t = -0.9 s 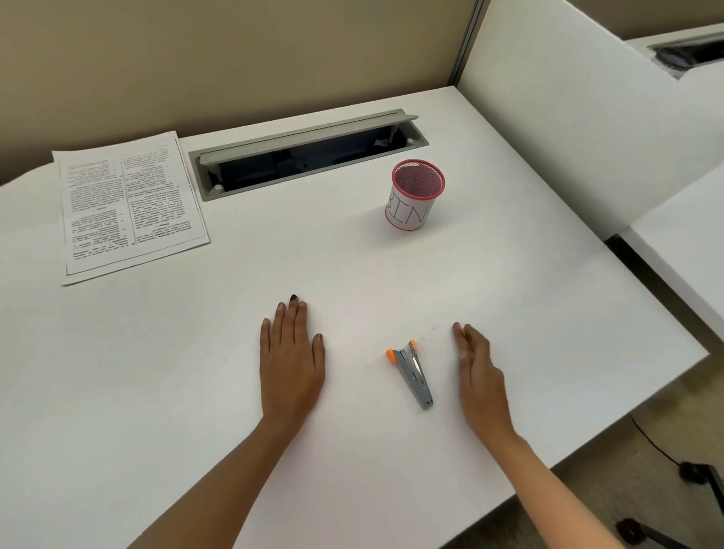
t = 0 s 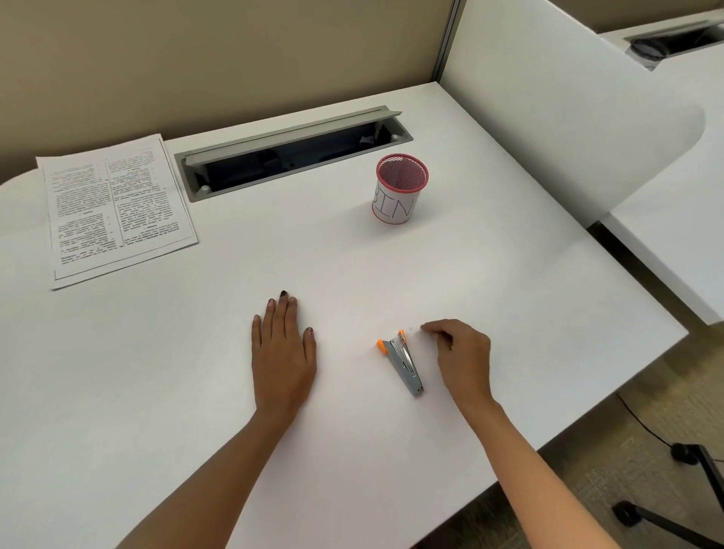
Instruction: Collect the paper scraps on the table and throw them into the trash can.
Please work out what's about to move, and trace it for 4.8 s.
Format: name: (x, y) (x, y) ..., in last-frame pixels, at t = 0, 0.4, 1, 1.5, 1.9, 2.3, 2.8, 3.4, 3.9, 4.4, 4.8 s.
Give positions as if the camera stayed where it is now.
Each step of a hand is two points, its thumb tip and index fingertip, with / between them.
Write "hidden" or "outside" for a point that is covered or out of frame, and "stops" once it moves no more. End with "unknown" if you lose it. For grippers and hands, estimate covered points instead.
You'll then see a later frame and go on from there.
tiny white paper scrap: (413, 329) (413, 329) (405, 327) (411, 317) (416, 309) (422, 174) hidden hidden hidden hidden hidden
right hand: (447, 338)/(428, 328) (427, 334)/(421, 322) (426, 340)/(411, 335) (425, 329)/(414, 326) (421, 310)/(420, 306) (426, 186)/(427, 180) (425, 178)/(411, 173) (430, 321)/(421, 323) (423, 315)/(428, 322) (437, 302)/(447, 299) (423, 318)/(424, 319)

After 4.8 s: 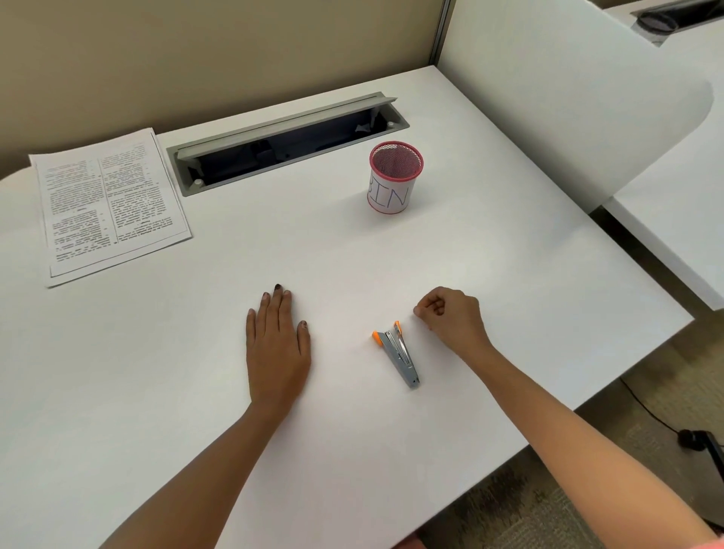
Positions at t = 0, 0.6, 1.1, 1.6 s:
tiny white paper scrap: (416, 316) (410, 321) (419, 293) (408, 151)
right hand: (419, 309)/(420, 310) (422, 320)/(425, 323) (426, 290)/(430, 290) (427, 160)/(410, 151)

